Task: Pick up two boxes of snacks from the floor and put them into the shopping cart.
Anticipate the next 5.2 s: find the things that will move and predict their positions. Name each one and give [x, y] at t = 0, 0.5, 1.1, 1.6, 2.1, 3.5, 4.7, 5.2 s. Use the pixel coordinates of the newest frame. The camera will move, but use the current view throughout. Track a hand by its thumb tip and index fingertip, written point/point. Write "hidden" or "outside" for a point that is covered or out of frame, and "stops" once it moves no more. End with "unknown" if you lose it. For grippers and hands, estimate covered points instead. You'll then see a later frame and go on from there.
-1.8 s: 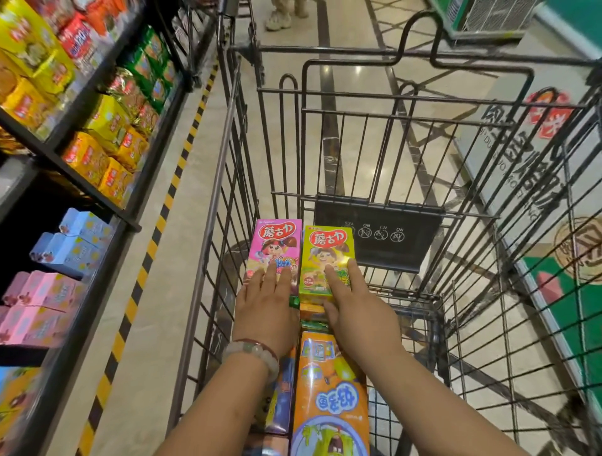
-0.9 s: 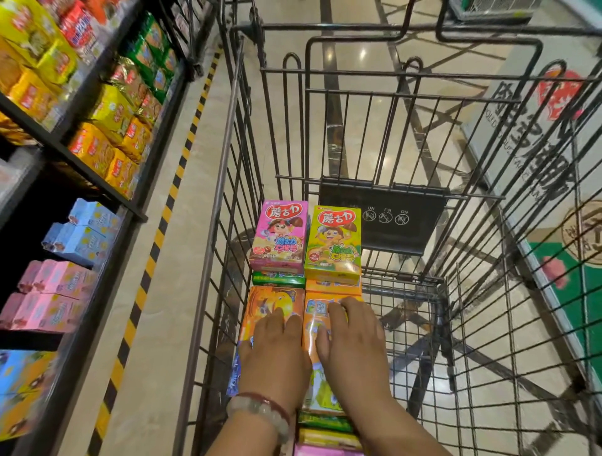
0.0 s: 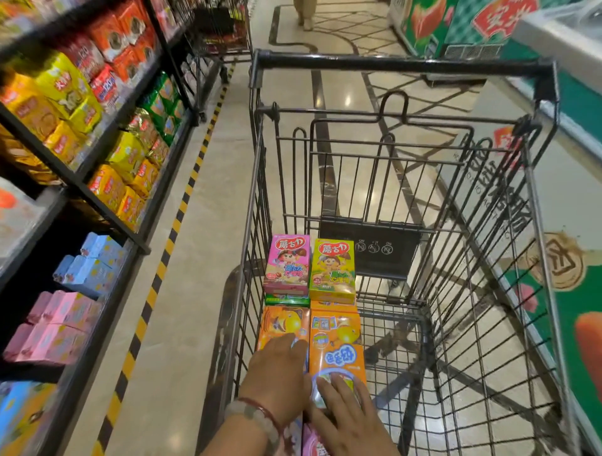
left hand: [312, 356]/[311, 324] [272, 252]/[291, 186] unknown
right hand: [321, 404]/[313, 391] [325, 262]/[312, 204] unknown

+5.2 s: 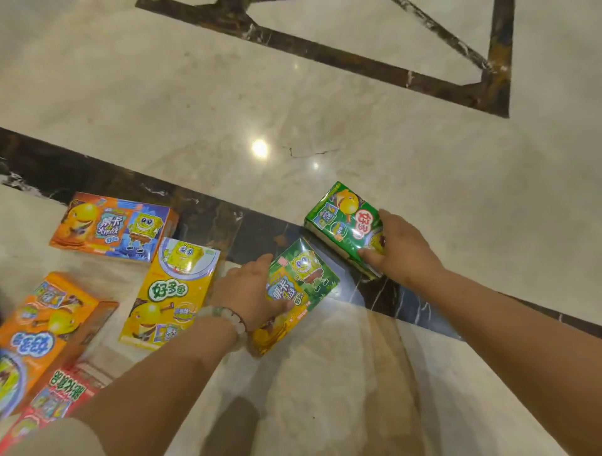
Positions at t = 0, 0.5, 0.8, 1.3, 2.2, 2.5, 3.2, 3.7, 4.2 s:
green and yellow SpongeBob snack box: [290, 295] [283, 266] [277, 238] hidden hidden hidden hidden hidden hidden
green SpongeBob snack box: [346, 228] [370, 258] [380, 223] hidden hidden hidden hidden hidden hidden
left hand: [294, 297]/[269, 249] [295, 265]/[264, 253] [299, 236]/[269, 227] unknown
right hand: [357, 252]/[378, 211] [361, 272]/[390, 251] [384, 203]/[370, 223] unknown

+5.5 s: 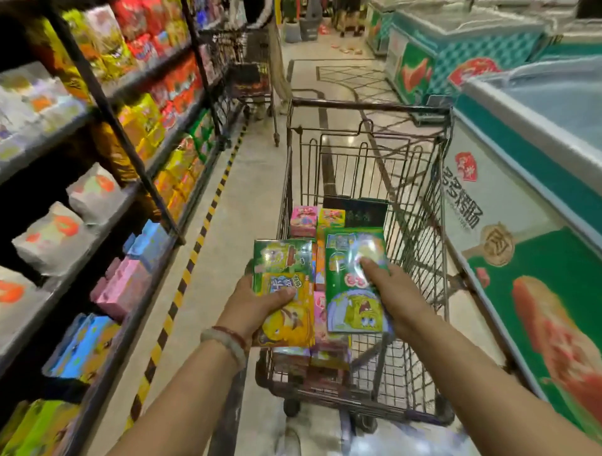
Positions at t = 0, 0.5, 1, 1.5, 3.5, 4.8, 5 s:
green and yellow SpongeBob snack box: [284, 292] [308, 258] [308, 252] [302, 240] hidden hidden hidden
green SpongeBob snack box: [356, 280] [347, 271] [339, 255] [333, 246] hidden hidden hidden
left hand: [302, 289]/[283, 274] [314, 256]/[292, 244] [302, 251]/[298, 245] [312, 249]/[305, 251] unknown
right hand: [360, 261]/[355, 267] [349, 255]/[352, 264] [343, 245]/[346, 250] [337, 246]/[340, 237] unknown

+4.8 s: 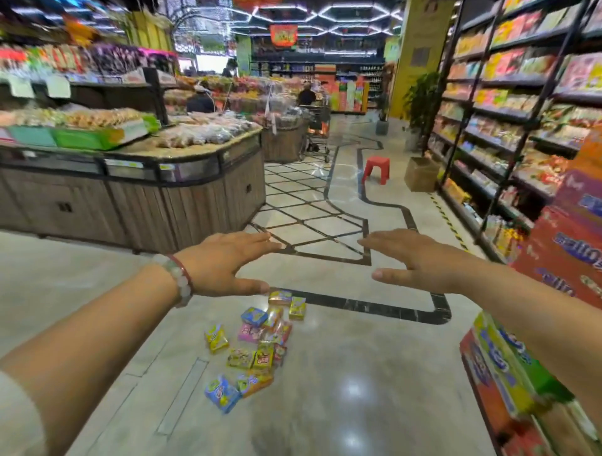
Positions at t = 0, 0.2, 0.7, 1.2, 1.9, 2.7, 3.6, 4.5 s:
orange SpongeBob snack box: [255, 381] [255, 381] [255, 381] [255, 381] [256, 380] [260, 387] [240, 319] [263, 133]
yellow-green chocolate mushroom snack box: [264, 355] [264, 355] [264, 355] [264, 355] [263, 354] [264, 356] [267, 311] [306, 137]
left hand: [269, 281]/[284, 235] [257, 251]/[268, 224] [250, 270]/[247, 261] [245, 336]/[239, 332] [256, 378]/[247, 368] [262, 382]/[252, 378] [243, 317]/[242, 318] [264, 134]/[266, 132]
right hand: [366, 266]/[351, 230] [332, 246]/[322, 219] [280, 259]/[277, 248] [272, 335]/[274, 326] [259, 353]/[270, 355] [262, 356]/[266, 355] [268, 308]/[267, 310] [307, 131]/[306, 134]

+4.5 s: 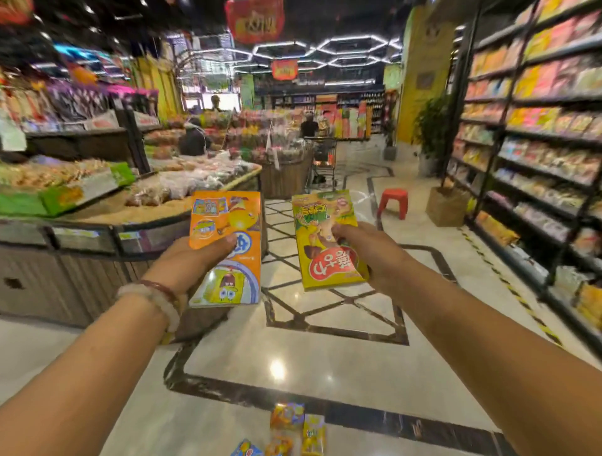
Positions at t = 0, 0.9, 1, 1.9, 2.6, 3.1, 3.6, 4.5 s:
orange SpongeBob snack box: [226, 248] [390, 168] [455, 174] hidden hidden hidden hidden hidden
yellow-green chocolate mushroom snack box: [328, 240] outside outside hidden hidden hidden hidden hidden
left hand: [233, 238]/[238, 234] [421, 151]/[418, 149] [488, 149]/[482, 148] unknown
right hand: [330, 224]/[327, 230] outside outside unknown

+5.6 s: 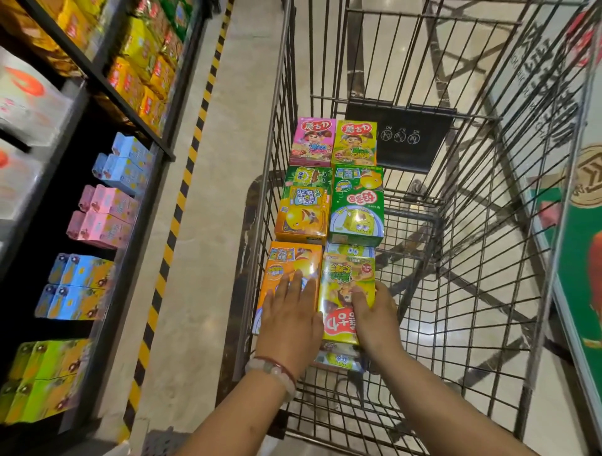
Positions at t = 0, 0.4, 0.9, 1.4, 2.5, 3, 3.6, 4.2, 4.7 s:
orange SpongeBob snack box: [288, 282] [290, 295] [290, 295] hidden hidden hidden hidden hidden hidden
yellow-green chocolate mushroom snack box: [347, 299] [349, 319] [349, 319] hidden hidden hidden hidden hidden hidden
left hand: [315, 323]/[310, 301] [308, 280]/[309, 251] unknown
right hand: [355, 283]/[362, 278] [377, 267]/[393, 256] outside unknown

